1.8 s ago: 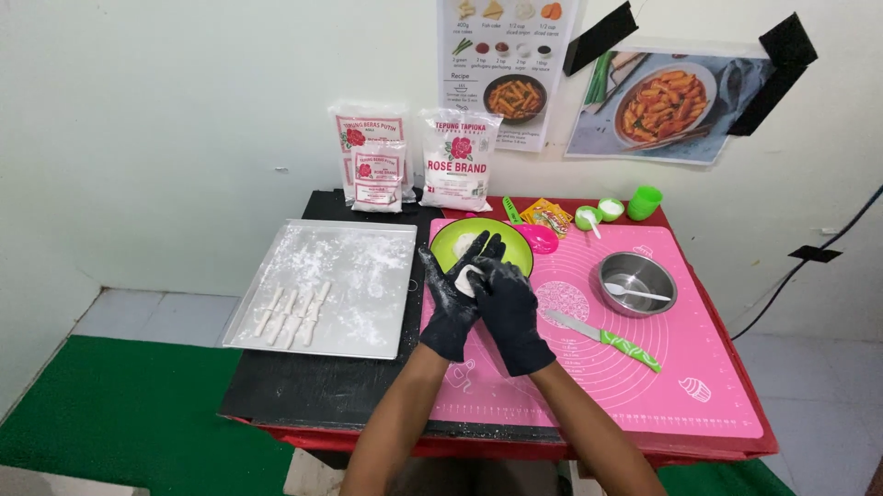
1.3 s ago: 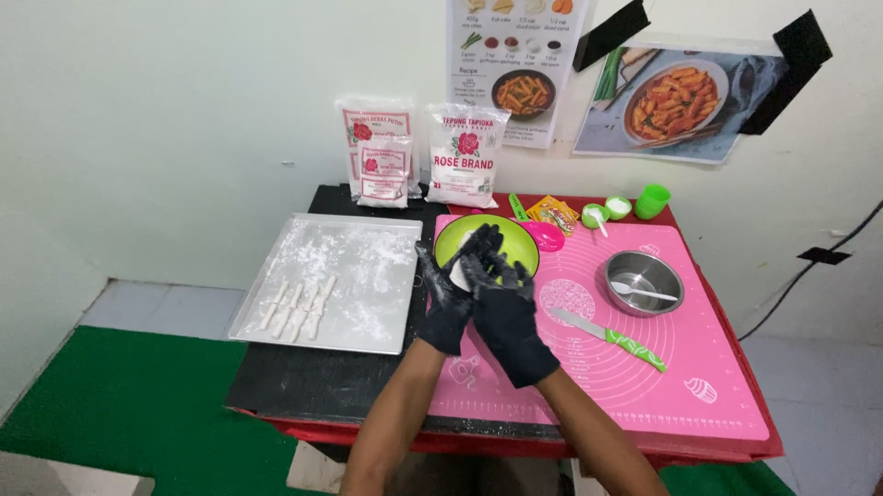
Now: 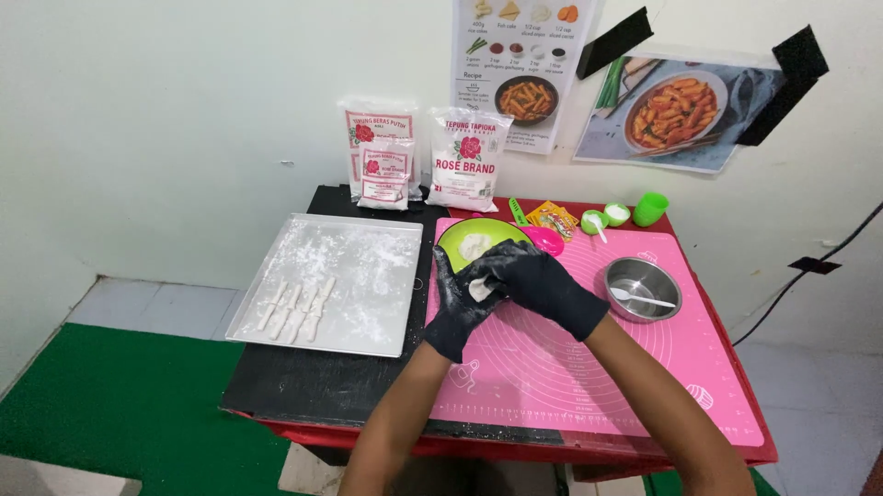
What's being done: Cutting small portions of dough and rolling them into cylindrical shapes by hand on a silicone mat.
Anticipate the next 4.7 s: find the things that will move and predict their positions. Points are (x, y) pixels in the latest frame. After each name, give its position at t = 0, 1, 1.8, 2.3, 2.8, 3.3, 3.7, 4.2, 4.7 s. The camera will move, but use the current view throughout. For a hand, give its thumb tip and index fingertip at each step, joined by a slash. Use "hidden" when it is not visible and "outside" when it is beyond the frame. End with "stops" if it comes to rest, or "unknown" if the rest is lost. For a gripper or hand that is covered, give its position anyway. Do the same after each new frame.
small white dough piece: (480, 288) (478, 283) (474, 285) (483, 279) (472, 279) (472, 281) (459, 279) (461, 282) (466, 280)
left hand: (436, 240)/(503, 239) (423, 245)/(500, 229) (423, 240)/(495, 224) (425, 236)/(501, 223) (414, 239)/(492, 217) (418, 246)/(482, 222) (416, 243)/(483, 223) (412, 244)/(483, 221) (418, 249)/(480, 228)
right hand: (486, 291)/(485, 276) (506, 270)/(546, 221) (458, 248)/(468, 259) (458, 272)/(469, 262) (477, 264)/(507, 248) (475, 281)/(480, 263) (473, 289)/(464, 276) (468, 280)/(477, 256) (466, 271)/(480, 267)

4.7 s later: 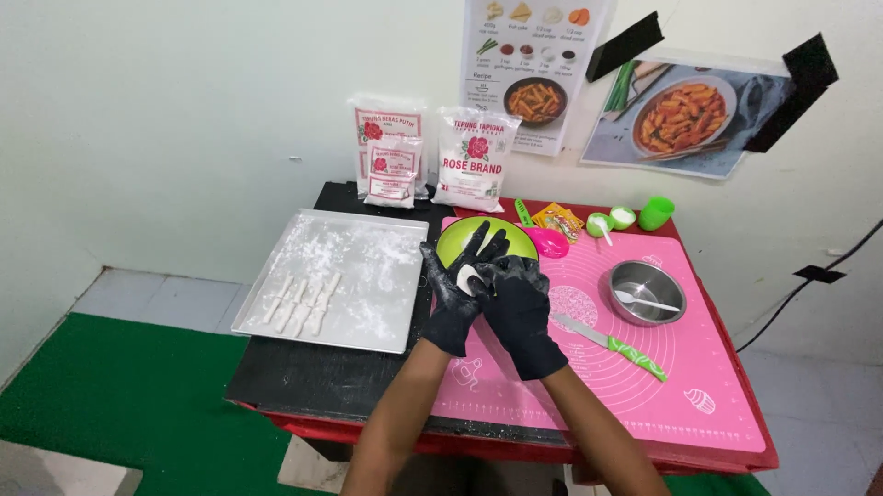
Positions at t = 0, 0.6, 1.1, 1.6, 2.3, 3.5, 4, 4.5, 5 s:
small white dough piece: (469, 280) (463, 281) (459, 282) (463, 282) (472, 291) (479, 290) stops
left hand: (422, 248)/(485, 228) (423, 251)/(487, 228) (416, 242)/(485, 220) (425, 245)/(492, 226) (437, 248)/(508, 233) (436, 236)/(515, 228) (442, 236)/(522, 227) (438, 244)/(506, 233) (449, 234)/(519, 241)
right hand: (469, 271)/(483, 267) (468, 315)/(463, 304) (474, 320)/(479, 302) (487, 297)/(489, 265) (472, 290)/(453, 274) (471, 292)/(479, 214) (481, 288)/(471, 251) (485, 301)/(479, 289) (479, 300)/(482, 241)

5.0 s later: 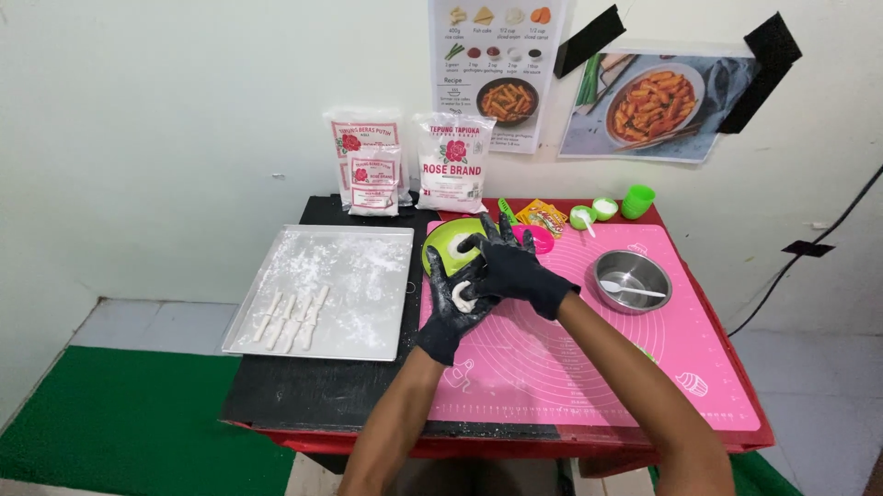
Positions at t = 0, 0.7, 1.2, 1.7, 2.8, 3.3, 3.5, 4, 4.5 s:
small white dough piece: (464, 296) (460, 295) (463, 297) (457, 301) (457, 295) (459, 291) (464, 279) (448, 278) hidden
left hand: (429, 238)/(498, 239) (422, 233)/(492, 225) (418, 240)/(492, 234) (415, 252)/(485, 229) (413, 241)/(488, 221) (411, 252)/(460, 233) (412, 253)/(470, 230) (408, 252)/(465, 228) (407, 232)/(468, 222)
right hand: (466, 300)/(465, 242) (453, 294)/(442, 273) (465, 295)/(459, 273) (471, 310)/(458, 300) (468, 297)/(452, 277) (460, 295)/(472, 269) (458, 276)/(469, 255) (456, 294)/(452, 271) (462, 292)/(451, 267)

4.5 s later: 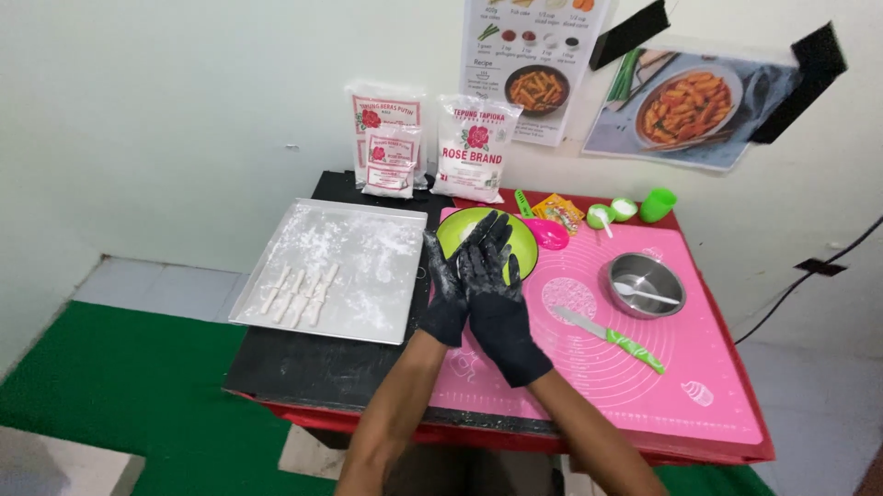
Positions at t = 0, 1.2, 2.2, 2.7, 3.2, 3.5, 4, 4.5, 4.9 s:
small white dough piece: hidden (461, 265) (459, 275) (471, 276) (467, 277) (464, 278) (468, 287) (463, 277) (468, 275)
left hand: (426, 219)/(488, 213) (424, 230)/(477, 215) (426, 227)/(497, 214) (436, 229)/(490, 219) (429, 226)/(492, 216) (430, 232)/(503, 219) (429, 231)/(509, 228) (432, 221)/(496, 222) (431, 221)/(488, 217)
right hand: (474, 284)/(465, 257) (465, 295)/(469, 267) (466, 300)/(476, 286) (470, 274)/(480, 259) (459, 293)/(457, 276) (457, 287)/(460, 259) (487, 284)/(470, 271) (498, 290)/(474, 264) (453, 271)/(470, 258)

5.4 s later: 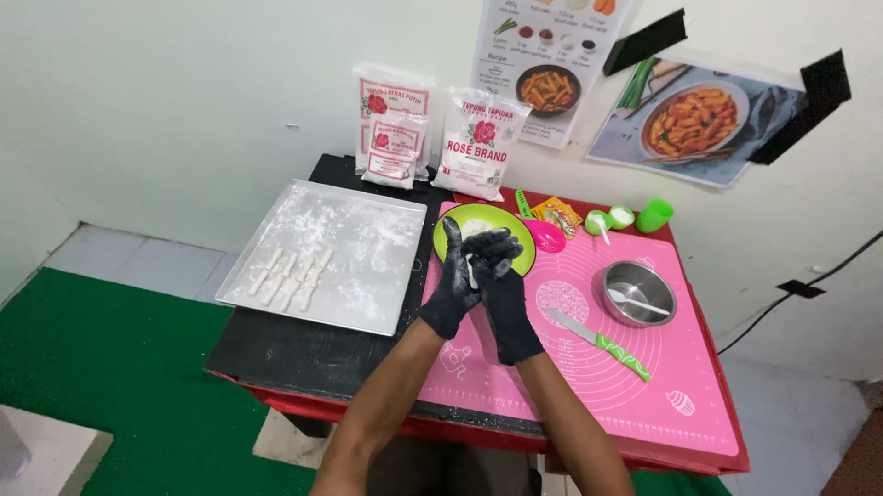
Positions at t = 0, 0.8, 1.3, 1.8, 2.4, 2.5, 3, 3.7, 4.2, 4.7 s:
small white dough piece: (472, 271) (520, 263) (552, 258) (555, 265) (558, 272) (555, 268) (539, 252) hidden hidden (551, 270)
left hand: (448, 223)/(507, 232) (431, 220)/(477, 211) (389, 198)/(428, 180) (414, 199)/(444, 187) (426, 203)/(449, 190) (427, 204)/(450, 191) (444, 209)/(461, 194) (465, 217)/(481, 206) (494, 234)/(498, 219) (492, 234)/(498, 222)
right hand: (474, 256)/(475, 255) (486, 258)/(490, 251) (563, 235)/(550, 247) (570, 231)/(564, 264) (569, 230)/(560, 263) (569, 236)/(560, 270) (547, 234)/(524, 230) (566, 238)/(554, 272) (560, 238)/(556, 276) (556, 238)/(546, 257)

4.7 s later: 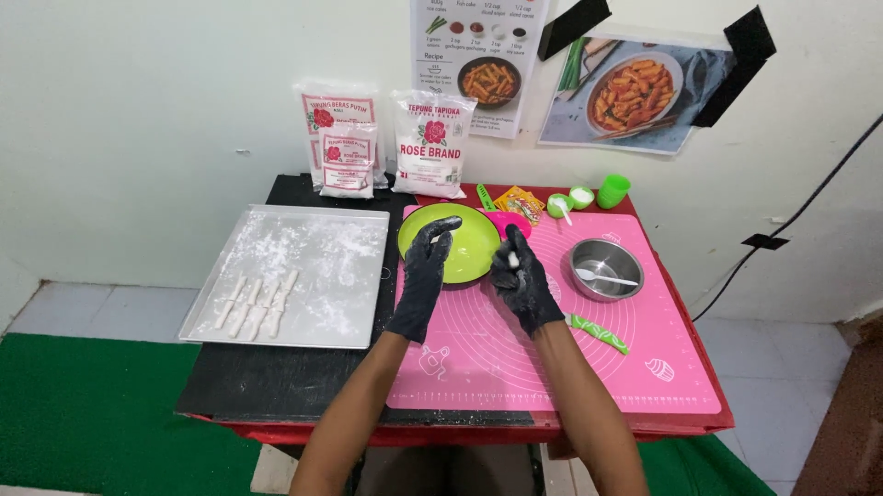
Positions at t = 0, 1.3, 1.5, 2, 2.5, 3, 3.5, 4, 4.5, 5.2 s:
small white dough piece: (513, 259) (513, 263) (511, 262) (508, 260) (504, 258) (496, 254) (501, 257) hidden hidden (499, 254)
right hand: (514, 227)/(506, 248) (518, 234)/(506, 237) (518, 229)/(519, 264) (513, 227)/(516, 261) (506, 234)/(490, 231) (499, 241)/(486, 216) (515, 235)/(494, 240) (522, 230)/(521, 263) (516, 224)/(518, 261) (502, 231)/(476, 225)

